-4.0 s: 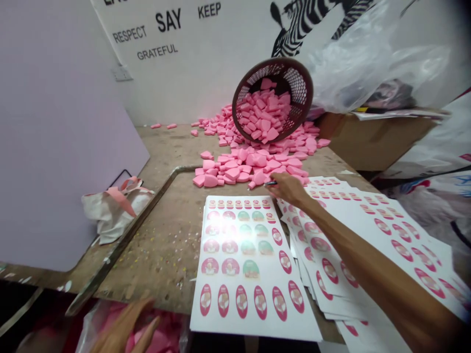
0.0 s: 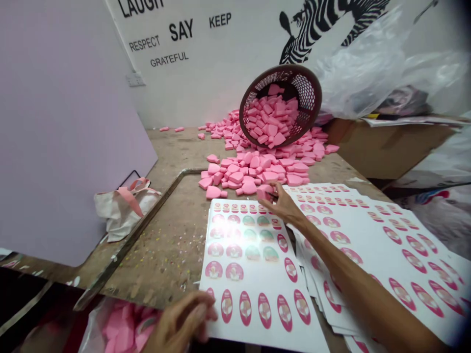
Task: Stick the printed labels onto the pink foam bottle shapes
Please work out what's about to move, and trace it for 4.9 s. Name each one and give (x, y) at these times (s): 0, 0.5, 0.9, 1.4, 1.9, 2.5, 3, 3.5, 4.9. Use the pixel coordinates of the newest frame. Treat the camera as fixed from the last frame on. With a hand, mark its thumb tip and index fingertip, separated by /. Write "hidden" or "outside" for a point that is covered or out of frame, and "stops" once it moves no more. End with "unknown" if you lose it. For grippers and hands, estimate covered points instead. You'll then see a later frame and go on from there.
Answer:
pink foam bottle: (265, 194) (237, 274) (244, 259) (253, 255) stops
small black blade tool: (272, 194) (268, 290) (288, 247) (285, 250) (285, 249) (284, 249) (282, 249) (279, 253) (285, 250)
right hand: (259, 200)/(265, 186) (255, 295)/(251, 258) (279, 242)/(281, 247) (281, 248)/(282, 249) (281, 247)/(282, 249) (282, 246)/(283, 249) (279, 247)/(279, 249) (278, 249)/(279, 255) (282, 247)/(283, 250)

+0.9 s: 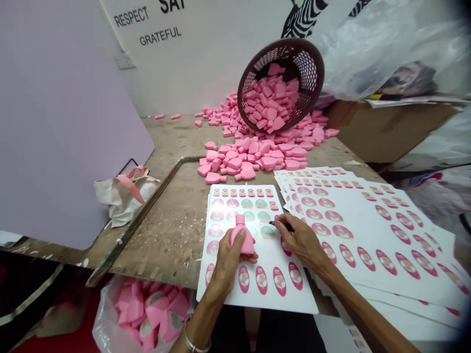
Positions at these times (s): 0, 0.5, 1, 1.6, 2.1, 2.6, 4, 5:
pink foam bottle: (241, 237) (250, 233) (250, 234) (250, 234) (251, 235) stops
small black blade tool: (283, 226) (280, 228) (280, 228) (279, 228) (277, 228) (275, 231) (281, 228) (280, 227)
left hand: (244, 229)/(248, 235) (257, 226)/(257, 228) (257, 227)/(256, 228) (257, 227)/(256, 230) (258, 227)/(257, 231) (258, 228)/(257, 232) (258, 230)/(256, 235) (259, 233)/(257, 236)

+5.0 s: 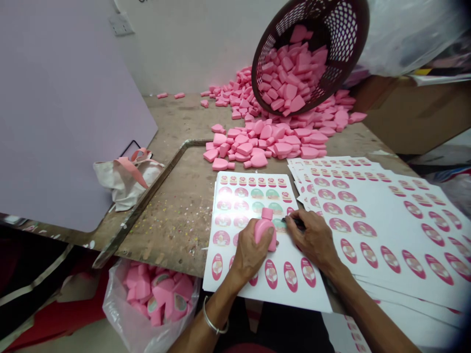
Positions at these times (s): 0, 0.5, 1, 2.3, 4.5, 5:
small black blade tool: (294, 221) (297, 219) (297, 223) (297, 224) (311, 220) (273, 162)
green printed label: (280, 224) (280, 224) (280, 224) (280, 224) (266, 235) hidden
left hand: (272, 226)/(270, 229) (272, 225)/(270, 228) (273, 223)/(270, 226) (273, 223)/(270, 227) (279, 242)/(277, 229) unknown
right hand: (288, 219)/(291, 221) (289, 216)/(291, 218) (292, 219)/(292, 223) (289, 221)/(294, 223) (288, 224)/(295, 211) (262, 170)/(271, 162)

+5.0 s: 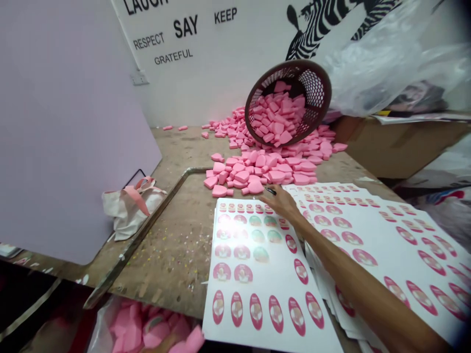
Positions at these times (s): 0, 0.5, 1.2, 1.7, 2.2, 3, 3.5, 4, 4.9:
pink foam bottle: (255, 187) (260, 205) (269, 237) (268, 237) (270, 246) (265, 247) (225, 293) hidden hidden
pink foam bottle: (220, 191) (220, 191) (220, 191) (220, 191) (220, 191) (220, 191) (220, 191) (225, 188) (251, 259)
small black blade tool: (270, 190) (277, 205) (288, 231) (295, 233) (299, 241) (299, 236) (273, 212) (238, 190) (275, 249)
green printed label: (274, 236) (274, 236) hidden hidden (274, 247) (267, 250) (225, 295) hidden hidden

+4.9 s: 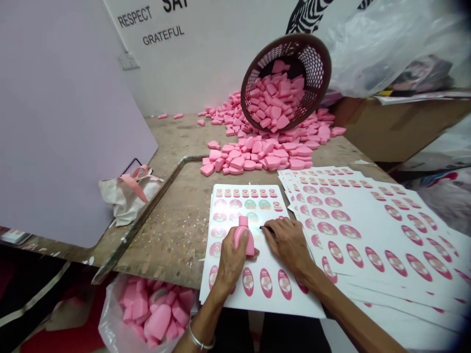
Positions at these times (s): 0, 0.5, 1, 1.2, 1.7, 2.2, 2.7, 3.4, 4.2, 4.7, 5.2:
green printed label: (254, 233) (255, 232) (250, 237) (244, 239) stops
left hand: (249, 228)/(250, 229) (248, 229)/(249, 231) (232, 230)/(241, 231) (231, 230)/(241, 234) (232, 230)/(242, 234) (238, 228)/(243, 231) (244, 232)/(247, 233) (250, 235)/(248, 235) (254, 238)/(249, 236) (249, 234)/(248, 236) (233, 233)/(242, 237)
right hand: (265, 228)/(265, 230) (260, 228)/(268, 232) (259, 230)/(266, 237) (252, 233)/(259, 239) (249, 233)/(257, 238) (249, 234)/(258, 239) (250, 233)/(260, 237) (252, 233)/(261, 236) (253, 232)/(260, 237) stops

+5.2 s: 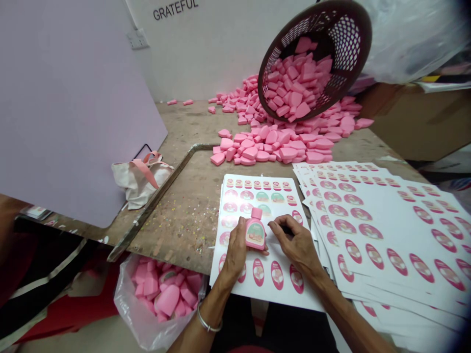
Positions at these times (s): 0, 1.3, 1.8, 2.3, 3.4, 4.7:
pink foam bottle: hidden hidden hidden hidden (242, 201) (251, 208)
small black blade tool: (285, 229) (269, 146) (261, 139) (280, 162) (280, 206) (278, 212)
right hand: (270, 224)/(274, 228) (269, 147)/(265, 148) (255, 137)/(255, 133) (269, 158)/(262, 161) (278, 204)/(276, 206) (274, 208)/(275, 211)

